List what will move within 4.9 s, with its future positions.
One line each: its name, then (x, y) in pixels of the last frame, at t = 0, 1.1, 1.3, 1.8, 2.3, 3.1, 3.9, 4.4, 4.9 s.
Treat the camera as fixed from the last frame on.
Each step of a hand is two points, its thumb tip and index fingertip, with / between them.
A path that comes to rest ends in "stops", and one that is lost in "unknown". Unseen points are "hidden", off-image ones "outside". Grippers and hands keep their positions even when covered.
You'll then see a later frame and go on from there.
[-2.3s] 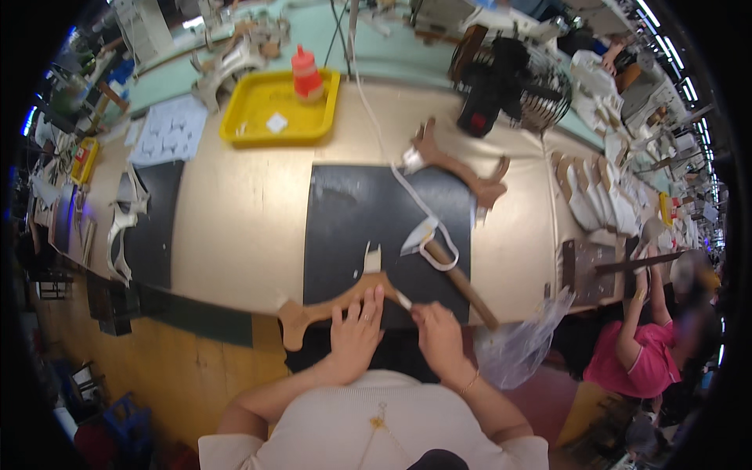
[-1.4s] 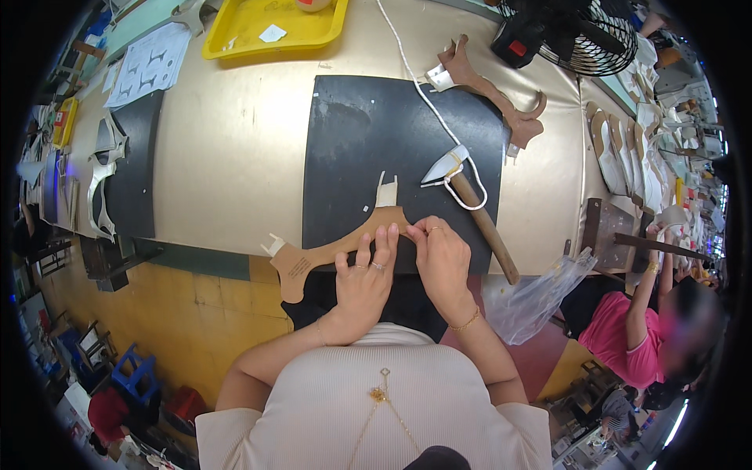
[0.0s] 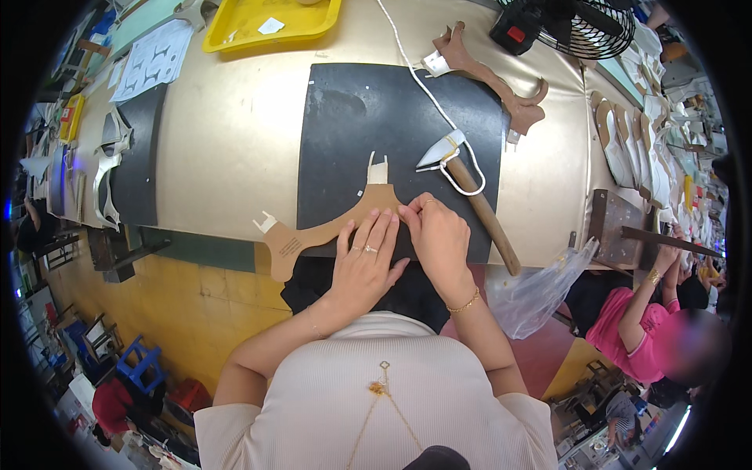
left hand: (403, 262)/(395, 215) (403, 269)/(405, 226) (399, 265)/(410, 215) (390, 266)/(390, 202) (405, 264)/(410, 221) (398, 265)/(414, 224) (408, 264)/(424, 235) (405, 264)/(425, 234) (403, 269)/(426, 240)
right hand: (403, 208)/(418, 213) (421, 227)/(432, 236) (420, 225)/(431, 232) (419, 225)/(429, 231) (417, 219)/(429, 224) (432, 238)/(440, 246) (433, 237)/(441, 241) (437, 248)/(444, 250) (435, 250)/(445, 246)

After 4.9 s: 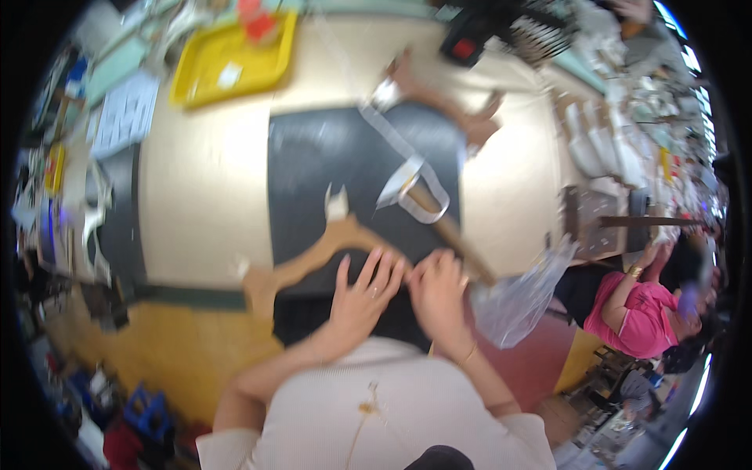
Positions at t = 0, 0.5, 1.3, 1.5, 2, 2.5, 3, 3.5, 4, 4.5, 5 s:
small black fan: (505, 27) (505, 27) (483, 11) (496, 24) (619, 113) (591, 205) (601, 210) stops
stack of white and tan shoe uppers: hidden (557, 17) (557, 17) (557, 17) (557, 17) (557, 17) (557, 17) (557, 17) (545, 11) (595, 14) hidden
left hand: (383, 296)/(401, 266) (372, 289)/(396, 264) (375, 291)/(397, 261) (375, 291)/(398, 262) (375, 292)/(398, 263) (398, 262)/(397, 217) outside outside (329, 197)/(310, 162) (347, 210)/(326, 168) (344, 201)/(330, 164)
right hand: (410, 275)/(420, 270) (404, 272)/(416, 265) (511, 11)/outside (524, 29)/(554, 23) (644, 140)/(665, 144) (606, 231)/(634, 230) (592, 274)/(623, 257) (529, 46)/(545, 75) (521, 43)/(531, 64) (542, 43)/(553, 57) (540, 82)/(559, 99)

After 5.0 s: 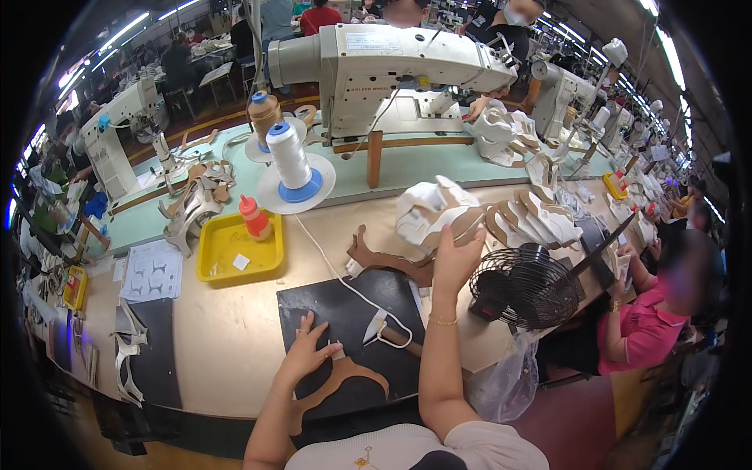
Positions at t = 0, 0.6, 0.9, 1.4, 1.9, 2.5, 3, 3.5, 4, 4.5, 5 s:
thread stand with white and tan spools: (295, 176) (295, 176) (295, 176) (295, 176) (259, 189) (254, 190) stops
stack of white and tan shoe uppers: (439, 215) (457, 312) (476, 343) (481, 364) (479, 375) (474, 365) (457, 368) (283, 326) (197, 323) stops
right hand: (446, 223)/(465, 226) (504, 328)/(525, 313) (527, 364)/(547, 337) (540, 384)/(563, 363) (537, 402)/(563, 378) (532, 390)/(559, 369) (521, 391)/(545, 366) (313, 316)/(324, 276) (281, 332)/(283, 295) (376, 354)/(374, 346) (356, 366)/(369, 362)

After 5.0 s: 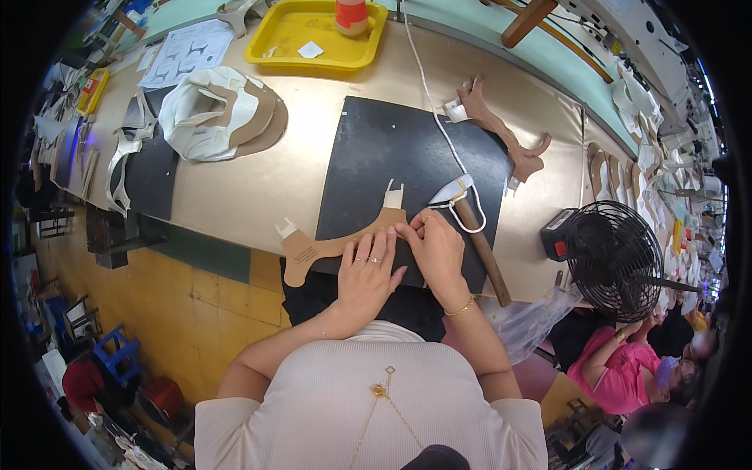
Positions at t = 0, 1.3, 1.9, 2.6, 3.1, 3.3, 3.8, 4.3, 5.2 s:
tan branched leather shoe piece: (388, 220) (399, 216) (399, 217) (396, 216) (385, 217) (380, 218) (361, 215) (390, 216) (387, 208)
wooden-handled hammer: (474, 228) (474, 228) (474, 228) (474, 228) (474, 228) (474, 228) (474, 228) (474, 228) (485, 213)
left hand: (399, 270)/(392, 231) (375, 256)/(379, 223) (375, 256)/(377, 224) (354, 239)/(361, 229) (353, 234)/(360, 227) (352, 234)/(360, 228) (354, 231)/(361, 226) (353, 215)/(354, 209) (346, 178)/(352, 185)
right hand: (400, 226)/(416, 228) (401, 240)/(395, 222) (398, 250)/(387, 222) (392, 252)/(373, 221) (384, 242)/(370, 214) (382, 242)/(367, 214) (376, 235)/(366, 214) (378, 248)/(366, 225) (480, 215)/(472, 212)

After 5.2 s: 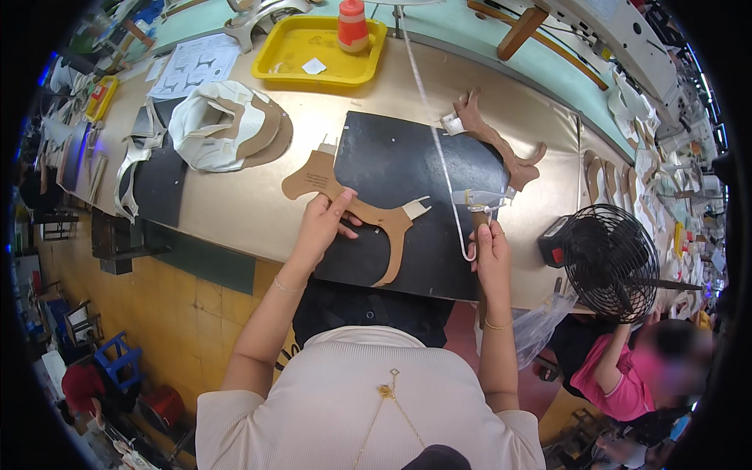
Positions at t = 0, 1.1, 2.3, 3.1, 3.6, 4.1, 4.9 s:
tan branched leather shoe piece: (388, 219) (391, 226) (381, 222) (397, 212) (396, 198) (378, 225) (376, 201)
wooden-handled hammer: (482, 221) (452, 235) (428, 241) (424, 249) (433, 246) (426, 247) (453, 214)
left hand: (348, 189)/(354, 197) (362, 206)/(356, 197) (372, 208)/(367, 199) (377, 193)/(375, 180) (376, 191)/(376, 179) (381, 223)/(373, 195) (357, 184)/(353, 173)
right hand: (478, 224)/(470, 221) (450, 241)/(452, 219) (420, 255)/(413, 220) (427, 259)/(419, 225) (420, 256)/(413, 224) (412, 257)/(407, 224) (435, 232)/(439, 192)

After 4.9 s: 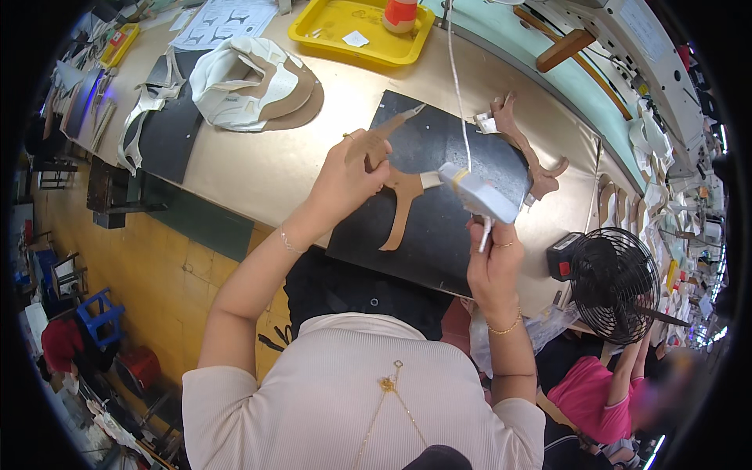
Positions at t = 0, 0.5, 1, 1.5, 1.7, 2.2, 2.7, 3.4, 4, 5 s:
tan branched leather shoe piece: (403, 186) (404, 194) (405, 209) (397, 218) (394, 219) (388, 218) (390, 220) (389, 219) stops
wooden-handled hammer: (484, 211) (456, 222) (467, 205) (433, 216) (445, 202) (425, 202) (449, 200) (436, 206) stops
left hand: (386, 165)/(384, 153) (384, 164)/(383, 156) (391, 171)/(388, 161) (394, 169)/(388, 160) (396, 169)/(391, 163) (396, 168)/(393, 165) (380, 202)/(383, 184) (378, 200)/(384, 182) (376, 197)/(382, 182) (379, 231)/(390, 182)
right hand: (461, 227)/(474, 188) (449, 227)/(453, 194) (459, 221)/(463, 188) (431, 222)/(427, 185) (436, 216)/(434, 180) (428, 211)/(422, 181) (434, 212)/(435, 177) (429, 217)/(430, 184) (421, 222)/(420, 187) (422, 226)/(424, 188)

